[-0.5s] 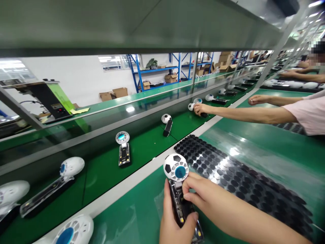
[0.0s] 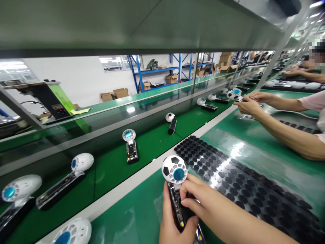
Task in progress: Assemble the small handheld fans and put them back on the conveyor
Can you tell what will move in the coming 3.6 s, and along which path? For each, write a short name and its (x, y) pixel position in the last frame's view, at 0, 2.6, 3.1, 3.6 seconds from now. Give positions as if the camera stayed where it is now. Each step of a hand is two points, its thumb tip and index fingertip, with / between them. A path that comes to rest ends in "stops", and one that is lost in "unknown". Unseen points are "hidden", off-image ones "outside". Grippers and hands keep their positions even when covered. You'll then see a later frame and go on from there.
white handheld fan with blue center: (131, 146) (170, 133) (171, 155) (172, 190)
left hand: (191, 216)/(166, 184) (174, 135)/(174, 138) unknown

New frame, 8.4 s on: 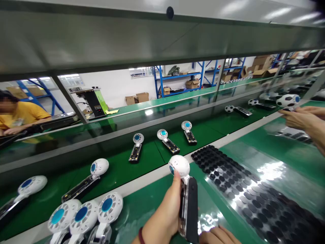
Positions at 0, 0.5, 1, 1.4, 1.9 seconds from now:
left hand: (176, 169)/(194, 185) (171, 170)/(194, 190) (182, 175)/(182, 173) (185, 176)/(182, 171) (186, 177)/(182, 171)

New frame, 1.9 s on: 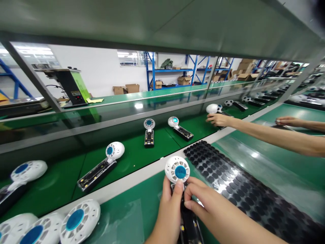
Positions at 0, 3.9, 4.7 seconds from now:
left hand: (180, 176)/(174, 169) (174, 187)/(180, 180) (182, 193)/(181, 186)
right hand: (190, 201)/(189, 207) (198, 198)/(204, 207) (187, 191)/(193, 199)

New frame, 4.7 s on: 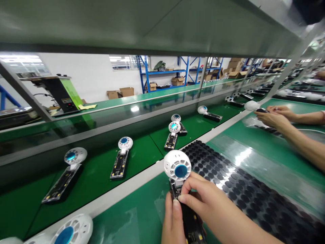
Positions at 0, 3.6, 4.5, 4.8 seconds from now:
white handheld fan with blue center: hidden (171, 128) (181, 188) (185, 190)
white handheld fan with blue center: hidden (214, 135) (231, 167) (231, 167)
left hand: (178, 197)/(178, 189) (176, 128)/(174, 130) (171, 178)/(177, 176) (176, 180)/(176, 174)
right hand: (183, 195)/(188, 204) (213, 154)/(210, 154) unknown

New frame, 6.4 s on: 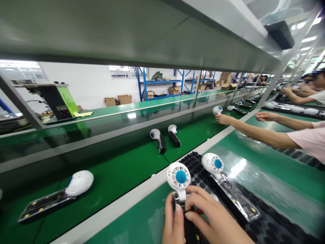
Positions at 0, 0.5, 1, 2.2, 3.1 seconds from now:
white handheld fan with blue center: (183, 203) (156, 175) (140, 158) (145, 150) (145, 150)
white handheld fan with blue center: (174, 136) (174, 136) (180, 132) (182, 212) hidden
right hand: (192, 214)/(187, 211) (194, 174)/(188, 164) (179, 140)/(179, 138) unknown

